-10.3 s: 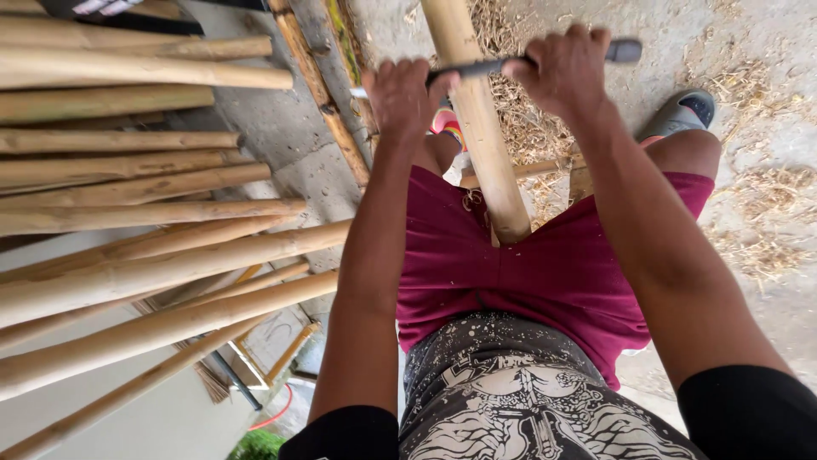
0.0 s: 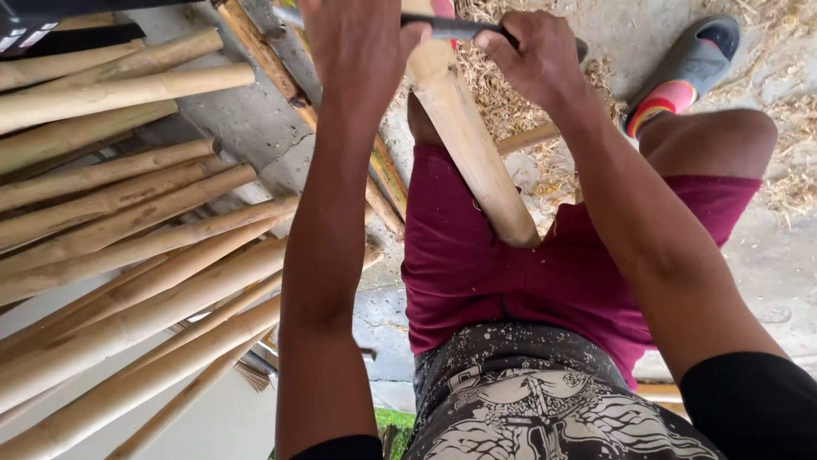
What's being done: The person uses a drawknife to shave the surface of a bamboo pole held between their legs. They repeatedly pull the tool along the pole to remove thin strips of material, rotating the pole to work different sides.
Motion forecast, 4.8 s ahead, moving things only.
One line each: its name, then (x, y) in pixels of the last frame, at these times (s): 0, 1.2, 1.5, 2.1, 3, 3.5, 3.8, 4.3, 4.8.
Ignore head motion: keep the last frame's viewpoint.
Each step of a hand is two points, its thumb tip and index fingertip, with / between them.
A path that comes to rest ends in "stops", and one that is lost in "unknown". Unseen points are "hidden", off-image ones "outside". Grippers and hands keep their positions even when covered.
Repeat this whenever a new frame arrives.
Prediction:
long metal blade with dark handle: (440, 27) (449, 91) (453, 90) (464, 92) (461, 92) (461, 131) (454, 99) (472, 139) (459, 108)
left hand: (426, 22)/(395, 14) (397, 71)/(393, 87) (398, 87)/(391, 111) (411, 58)/(401, 78) (401, 67)/(394, 81) (402, 99)/(391, 124) (403, 76)/(394, 92) (414, 124)/(406, 140) (392, 91)/(382, 116)
right hand: (481, 39)/(505, 52) (502, 101)/(500, 104) (494, 95)/(498, 99) (500, 97)/(503, 100) (509, 110)/(505, 113) (503, 124)/(509, 126) (501, 113)/(505, 114) (509, 146)/(511, 143) (518, 91)/(513, 88)

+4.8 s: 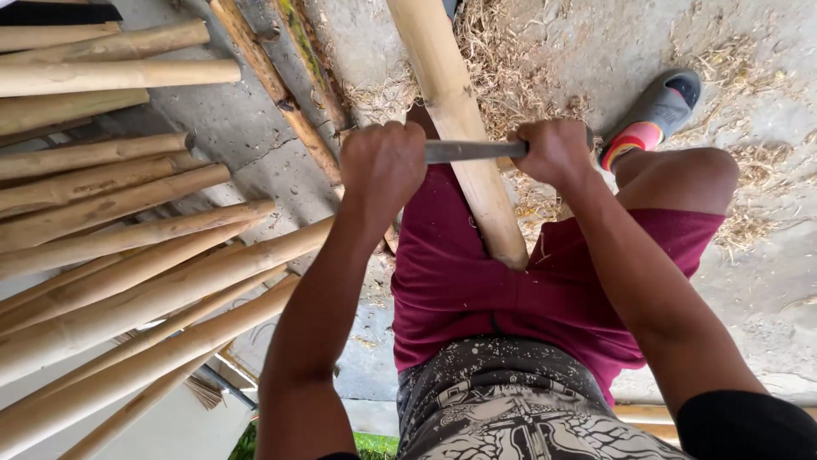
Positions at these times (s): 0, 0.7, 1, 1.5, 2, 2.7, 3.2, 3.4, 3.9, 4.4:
long metal blade with dark handle: (466, 151) (507, 31) outside (495, 0) (506, 12) (537, 12) (530, 21) (530, 41) (512, 125) (531, 172)
thick pale shaved bamboo pole: (457, 128) (454, 116) (457, 90) (473, 84) (469, 96) (468, 138) (461, 156) (463, 177) (420, 194) (420, 194)
left hand: (409, 131)/(396, 152) (483, 123)/(461, 108) (497, 135)/(482, 115) (517, 126)/(467, 121) (524, 124)/(478, 117) (538, 136)/(500, 123) (539, 145)/(502, 128) (544, 156)/(512, 133) (457, 156)/(429, 122) (471, 170)/(458, 178)
right hand: (519, 140)/(514, 137) (510, 85)/(522, 102) (480, 45)/(495, 61) (472, 33)/(490, 55) (476, 26)/(498, 44) (502, 24)/(526, 28) (504, 33)/(514, 14) (504, 43)/(510, 30) (549, 134)/(568, 129) (597, 155)/(614, 157)

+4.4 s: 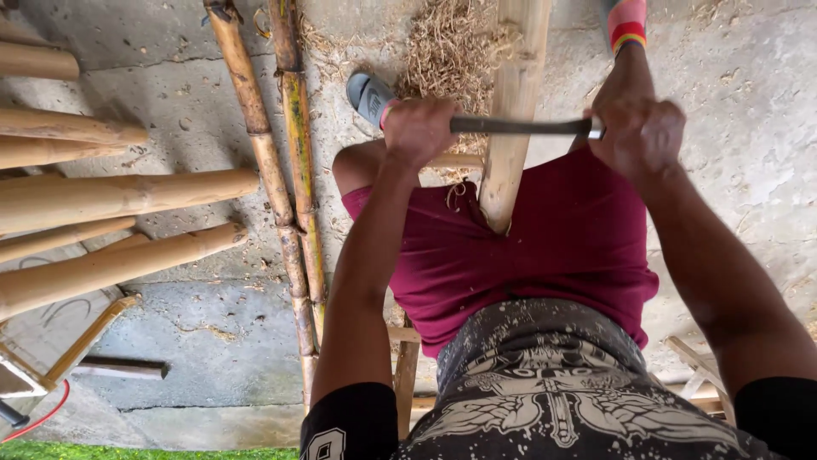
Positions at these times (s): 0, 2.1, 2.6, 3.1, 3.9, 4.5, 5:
long metal blade with dark handle: (523, 126) outside (503, 4) outside (512, 32) (521, 52) (522, 55)
left hand: (458, 114)/(441, 120) outside (436, 14)/(397, 20) (419, 12)/(389, 25) (450, 44)/(409, 48) (439, 44)/(422, 53) (433, 46)/(419, 58)
right hand: (591, 120)/(606, 124) outside (575, 7)/outside outside (599, 42)/(609, 40) (599, 27)/(621, 34) (593, 56)/(607, 43)

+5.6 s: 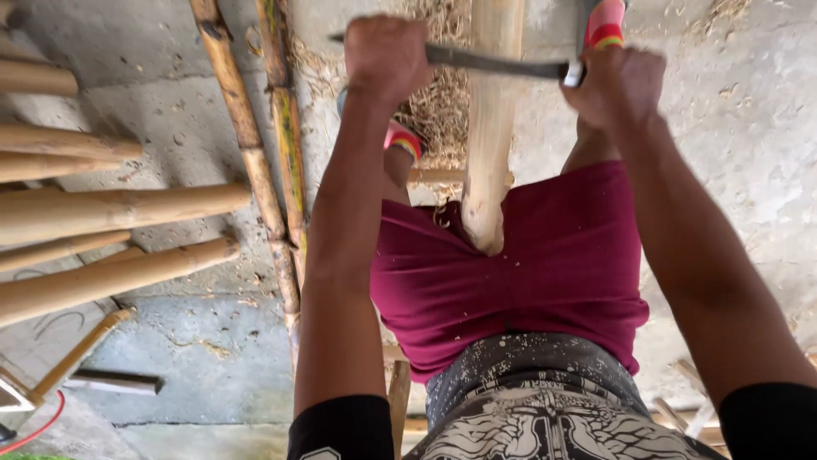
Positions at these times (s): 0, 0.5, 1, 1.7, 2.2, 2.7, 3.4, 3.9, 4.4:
long metal blade with dark handle: (500, 65) (484, 97) (483, 121) (476, 64) (481, 114) (474, 114) (475, 80) (468, 52) (473, 106)
left hand: (426, 69)/(405, 62) (416, 74)/(408, 75) (425, 89)/(414, 96) (411, 24)/(406, 28) (433, 78)/(423, 81) (424, 83)/(403, 92) (435, 34)/(421, 46) (425, 8)/(418, 17) (417, 77)/(412, 87)
right hand: (572, 72)/(589, 66) (553, 108)/(566, 123) (548, 128)/(561, 138) (531, 91)/(546, 96) (522, 147)/(534, 154) (524, 134)/(541, 138) (522, 119)/(532, 123) (523, 89)/(533, 92) (532, 127)/(548, 137)

